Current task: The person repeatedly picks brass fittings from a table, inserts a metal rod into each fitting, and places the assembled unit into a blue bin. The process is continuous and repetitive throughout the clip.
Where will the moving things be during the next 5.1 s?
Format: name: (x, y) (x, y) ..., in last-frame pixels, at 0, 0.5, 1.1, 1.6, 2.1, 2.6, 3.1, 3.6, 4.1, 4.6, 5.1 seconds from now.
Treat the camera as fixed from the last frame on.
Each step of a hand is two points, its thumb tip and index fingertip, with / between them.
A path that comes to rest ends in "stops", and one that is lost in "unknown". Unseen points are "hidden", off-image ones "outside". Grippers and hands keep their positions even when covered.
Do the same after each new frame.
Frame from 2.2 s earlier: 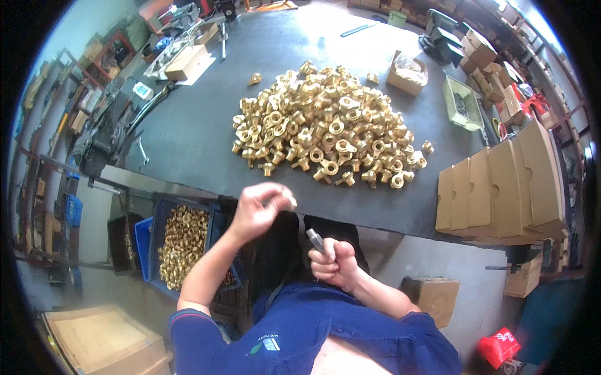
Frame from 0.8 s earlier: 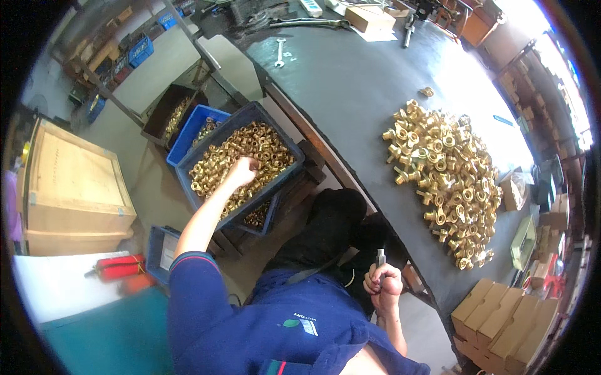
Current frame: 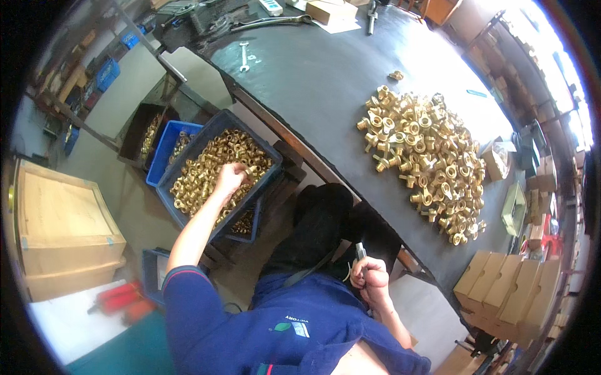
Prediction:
steel gauge rod: (362, 254) (352, 256) (355, 259) (384, 249) (408, 261) (389, 258) (371, 250) (367, 250) (370, 255) (349, 240) (360, 244)
brass fitting: (243, 173) (338, 245) (350, 247) (387, 212) hidden hidden hidden hidden hidden hidden hidden
brass fitting: hidden hidden hidden hidden hidden hidden hidden hidden hidden (343, 224) (356, 234)
left hand: (247, 173)/(250, 169) (340, 242)/(342, 244) (349, 245)/(357, 247) (390, 211)/(390, 207) (455, 112)/(447, 106) (270, 128)/(274, 119) (242, 169)/(241, 163) (252, 158)/(246, 154) (241, 152)/(238, 150) (336, 227)/(341, 225) (352, 236)/(357, 237)
right hand: (359, 276)/(358, 275) (350, 284)/(348, 280) (352, 280)/(348, 281) (378, 273)/(374, 273) (403, 279)/(399, 281) (386, 278)/(383, 278) (369, 272)/(367, 271) (365, 271)/(362, 270) (366, 278)/(363, 273) (345, 270)/(344, 268) (357, 268)/(356, 269)

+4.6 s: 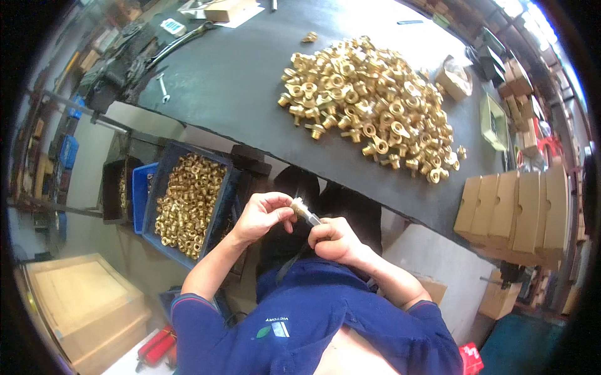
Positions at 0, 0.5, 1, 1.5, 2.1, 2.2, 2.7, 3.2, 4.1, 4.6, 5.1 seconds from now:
steel gauge rod: (312, 219) (325, 220) (357, 224) (393, 217) (351, 207) (346, 203) (333, 219) (338, 219) (335, 220) (327, 221) (316, 219)
brass fitting: (299, 206) (317, 211) (409, 161) (450, 148) hidden hidden hidden hidden hidden hidden hidden
left hand: (292, 211)/(298, 208) (312, 215)/(319, 213) (401, 164)/(403, 162) (444, 151)/(445, 148) (357, 162)/(371, 163) (344, 156)/(357, 156) (282, 166)/(285, 159) (275, 218)/(276, 218) (214, 172)/(208, 170) (201, 170)/(201, 165) (298, 211)/(301, 203)
right hand: (318, 250)/(317, 248) (332, 244)/(332, 245) (359, 250)/(355, 250) (386, 244)/(380, 243) (364, 215)/(361, 225) (369, 201)/(366, 217) (356, 218)/(349, 235) (354, 224)/(350, 237) (341, 240)/(337, 240) (333, 242)/(328, 242) (325, 248)/(320, 248)

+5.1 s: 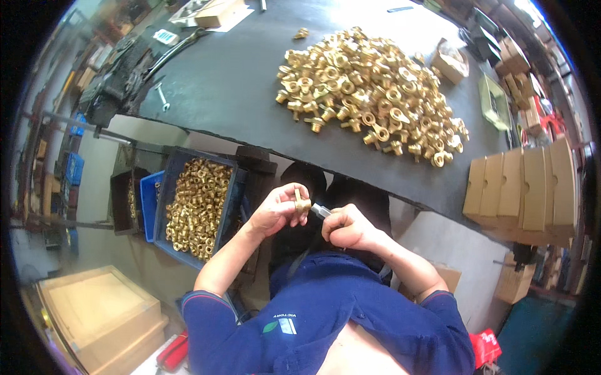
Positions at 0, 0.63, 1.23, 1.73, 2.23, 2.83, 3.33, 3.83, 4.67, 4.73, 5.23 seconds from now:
steel gauge rod: (322, 212) (330, 227) (369, 218) (391, 229) (383, 222) (349, 212) (347, 212) (349, 215) (312, 224) (309, 223) (329, 218)
brass fitting: (301, 203) (318, 216) (358, 185) (468, 134) hidden hidden hidden hidden hidden hidden hidden
brass fitting: hidden hidden hidden hidden hidden hidden hidden hidden (259, 195) (278, 202) (319, 207)
left hand: (303, 205)/(306, 197) (316, 214)/(330, 210) (362, 183)/(361, 181) (456, 134)/(460, 130) (271, 127)/(272, 116) (227, 173)/(223, 176) (224, 175)/(221, 177) (230, 175)/(227, 176) (255, 201)/(259, 196) (273, 209)/(277, 204) (316, 211)/(321, 206)
right hand: (334, 240)/(328, 240) (340, 250)/(334, 252) (372, 243)/(367, 245) (391, 254)/(385, 254) (387, 246)/(382, 245) (357, 236)/(349, 235) (355, 236)/(346, 234) (356, 237)/(348, 236) (324, 252)/(319, 250) (322, 254)/(318, 250) (341, 237)/(341, 240)

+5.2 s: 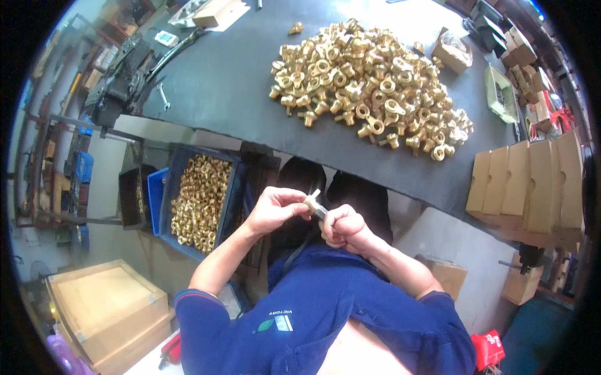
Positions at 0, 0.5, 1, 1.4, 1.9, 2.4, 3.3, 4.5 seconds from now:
steel gauge rod: (320, 213) (359, 204) (373, 205) (351, 206) (347, 211) (342, 211) (337, 214) (317, 216)
brass fitting: (311, 202) (315, 73) hidden hidden hidden hidden hidden hidden
left hand: (307, 206)/(313, 201) (313, 75)/(311, 76) (318, 41)/(316, 41) (208, 182)/(210, 178) (227, 179)/(223, 184) (230, 183)/(227, 185) (232, 187)/(231, 185) (297, 209)/(301, 203)
right hand: (332, 233)/(332, 236) (358, 229)/(353, 229) (372, 230)/(365, 229) (358, 230)/(349, 230) (353, 236)/(344, 234) (348, 236)/(338, 234) (341, 240)/(333, 236) (319, 242)/(321, 239)

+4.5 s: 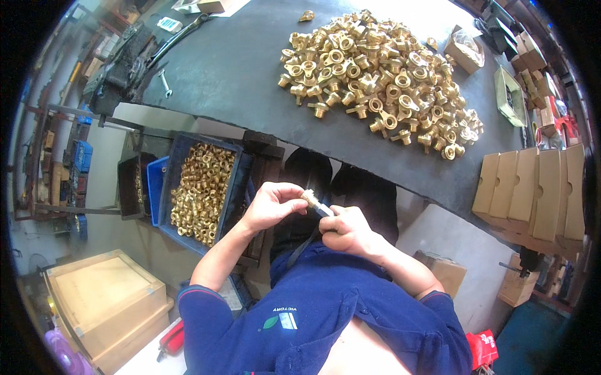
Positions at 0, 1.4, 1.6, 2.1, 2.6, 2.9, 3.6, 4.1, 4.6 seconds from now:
steel gauge rod: (325, 211) (373, 201) (369, 203) (350, 199) (352, 202) (346, 203) (329, 208) (338, 198) (363, 199)
brass fitting: (309, 198) (308, 35) hidden hidden hidden hidden hidden hidden hidden
brass fitting: hidden hidden hidden hidden hidden (216, 178) (316, 193) (326, 178) (362, 17)
left hand: (305, 203)/(310, 197) (310, 44)/(306, 33) (210, 123)/(210, 116) (226, 175)/(224, 174) (229, 174)/(226, 174) (217, 171)/(220, 172) (311, 197)/(315, 192) (319, 178)/(324, 175) (369, 20)/(366, 15)
right hand: (327, 238)/(328, 234) (373, 226)/(367, 226) (372, 226)/(366, 227) (356, 226)/(347, 225) (359, 227)/(349, 225) (352, 230)/(343, 229) (331, 237)/(332, 233) (345, 222)/(345, 227) (369, 225)/(366, 225)

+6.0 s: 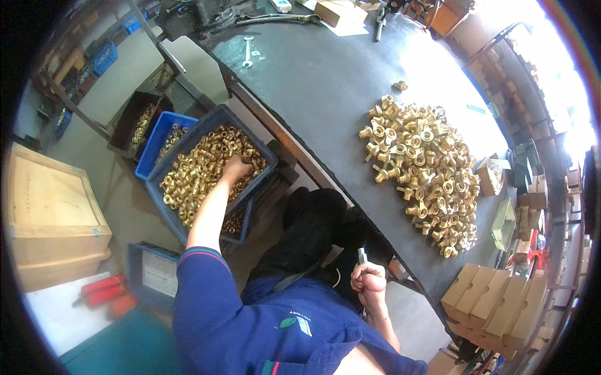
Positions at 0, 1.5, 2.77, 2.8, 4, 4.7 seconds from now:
steel gauge rod: (362, 259) (354, 253) (360, 257) (359, 257) (342, 251) (373, 258)
brass fitting: hidden hidden hidden hidden (330, 235) (402, 178)
left hand: (250, 166)/(245, 164) (354, 235)/(357, 236) (236, 165)/(234, 160) (238, 165)/(235, 162) (322, 232)/(329, 230) (394, 178)/(399, 177)
right hand: (359, 278)/(357, 277) (350, 279)/(346, 277) (356, 280)/(351, 277) (355, 281)/(351, 277) (336, 280)/(335, 276) (367, 283)/(365, 283)

